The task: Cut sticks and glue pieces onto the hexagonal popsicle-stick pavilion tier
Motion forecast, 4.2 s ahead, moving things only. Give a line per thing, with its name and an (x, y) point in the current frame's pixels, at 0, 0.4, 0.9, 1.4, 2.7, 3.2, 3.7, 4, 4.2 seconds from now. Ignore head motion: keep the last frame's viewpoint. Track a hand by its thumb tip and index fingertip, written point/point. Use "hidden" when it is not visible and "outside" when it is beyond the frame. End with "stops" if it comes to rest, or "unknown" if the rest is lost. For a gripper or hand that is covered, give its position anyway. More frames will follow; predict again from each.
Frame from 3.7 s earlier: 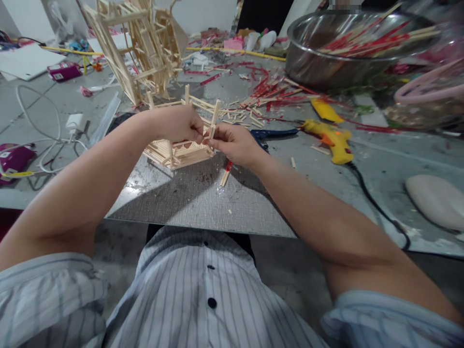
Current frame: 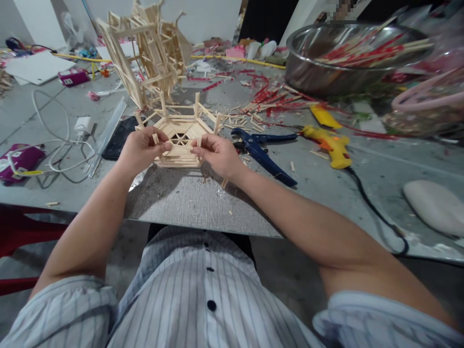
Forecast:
left hand: (170, 149)/(165, 146) (170, 150)/(165, 147) (170, 152)/(164, 152) (169, 152)/(165, 156) (176, 150)/(169, 143) (174, 148)/(167, 154) stops
right hand: (189, 150)/(193, 150) (190, 154)/(193, 150) (192, 145)/(195, 152) (195, 143)/(196, 153) (196, 141)/(198, 153) (192, 147)/(196, 155) stops

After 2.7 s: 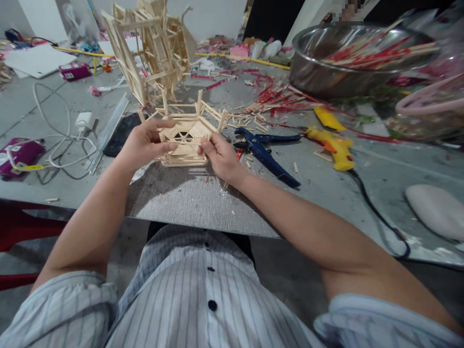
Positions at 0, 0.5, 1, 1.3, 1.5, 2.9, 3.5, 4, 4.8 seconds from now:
left hand: (179, 148)/(172, 140) (177, 145)/(170, 151) (177, 148)/(170, 152) (176, 147)/(170, 151) (177, 147)/(169, 150) (175, 148)/(168, 151) (172, 156)/(171, 150) (172, 154)/(168, 151) (198, 159)/(203, 148)
right hand: (201, 138)/(201, 151) (196, 145)/(199, 154) (197, 147)/(200, 149) (196, 146)/(202, 151) (197, 147)/(201, 151) (195, 151)/(200, 152) (199, 147)/(201, 150) (197, 151)/(201, 149) (195, 157)/(200, 150)

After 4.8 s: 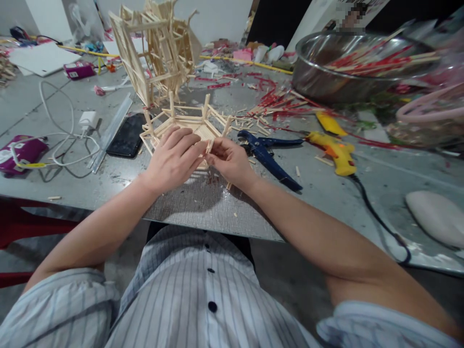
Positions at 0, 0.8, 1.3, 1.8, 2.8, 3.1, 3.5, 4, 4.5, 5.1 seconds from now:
left hand: (202, 160)/(207, 149) (203, 154)/(207, 146) (127, 125)/(139, 107) (122, 113)/(138, 123) (204, 154)/(207, 146) (201, 150)/(203, 150) (198, 151)/(202, 150) (200, 151)/(201, 151) (200, 151)/(202, 149) (184, 155)/(180, 123)
right hand: (199, 158)/(203, 151) (200, 159)/(201, 154) (212, 150)/(211, 148) (219, 139)/(221, 142) (206, 150)/(201, 150) (203, 149)/(204, 152) (202, 150)/(206, 153) (202, 151)/(204, 153) (199, 152)/(204, 154) (210, 148)/(213, 154)

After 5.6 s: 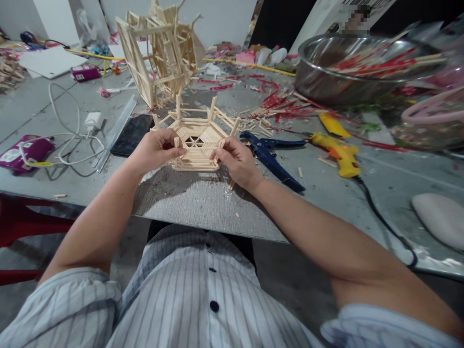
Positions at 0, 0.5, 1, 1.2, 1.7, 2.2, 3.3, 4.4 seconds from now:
blue cutting shears: (264, 150) (264, 150) (264, 150) (264, 150) (264, 150) (264, 150) (268, 149) (366, 89)
short thin wooden stick: (198, 149) (198, 148) (198, 148) (198, 148) (198, 148) (198, 148) (253, 173) (248, 152)
left hand: (187, 155)/(176, 152) (186, 154)/(175, 150) (186, 154)/(177, 150) (186, 155)/(178, 150) (187, 156)/(178, 151) (188, 151)/(179, 149) (238, 171)/(241, 175) (239, 156)/(241, 158)
right hand: (213, 149)/(216, 154) (213, 149)/(215, 155) (213, 149)/(216, 153) (213, 151)/(214, 149) (211, 151)/(215, 152) (209, 152)/(214, 153) (259, 166)/(275, 167) (305, 152)/(302, 144)

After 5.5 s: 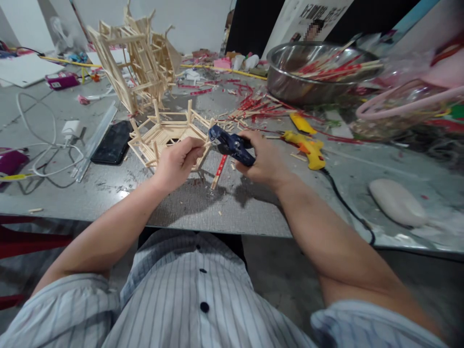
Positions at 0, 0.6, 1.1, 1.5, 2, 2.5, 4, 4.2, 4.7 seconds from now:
left hand: (201, 149)/(203, 152) (204, 153)/(206, 156) (205, 155)/(208, 159) (205, 156)/(209, 159) (206, 156)/(209, 161) (205, 155)/(207, 159) (190, 141)/(185, 145) (186, 150)/(182, 149) (186, 136)/(184, 142)
right hand: (236, 163)/(228, 136) (233, 166)/(224, 143) (232, 166)/(224, 143) (232, 167)/(224, 144) (233, 168)/(225, 149) (231, 167)/(225, 152) (226, 154)/(247, 140) (225, 156)/(245, 141) (203, 155)/(200, 149)

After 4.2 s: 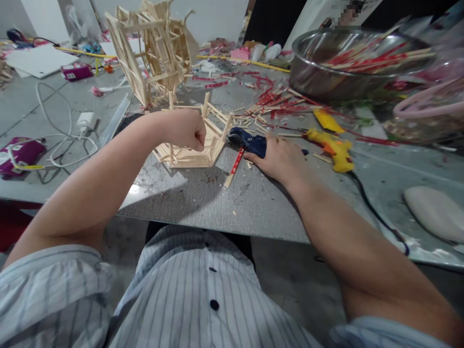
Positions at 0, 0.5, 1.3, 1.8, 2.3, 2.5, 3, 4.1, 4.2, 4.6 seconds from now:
hexagonal wooden stick tier: (191, 150) (191, 150) (191, 151) (192, 144) (192, 144) (192, 144) (191, 144) (190, 140) stops
short thin wooden stick: hidden hidden (206, 147) (206, 146) (206, 146) (206, 146) (206, 145) (196, 147) stops
left hand: (201, 144)/(196, 143) (201, 130)/(198, 136) (198, 150)/(196, 152) (195, 145)/(193, 152) (198, 148)/(193, 154) (199, 149)/(194, 154) (198, 148)/(194, 154) (183, 153)/(175, 154) unknown
right hand: (241, 152)/(262, 137) (219, 150)/(215, 144) (202, 149)/(208, 150) (203, 149)/(209, 151) (202, 151)/(211, 153) (201, 150)/(211, 153) (204, 148)/(211, 154) (206, 149)/(216, 155) stops

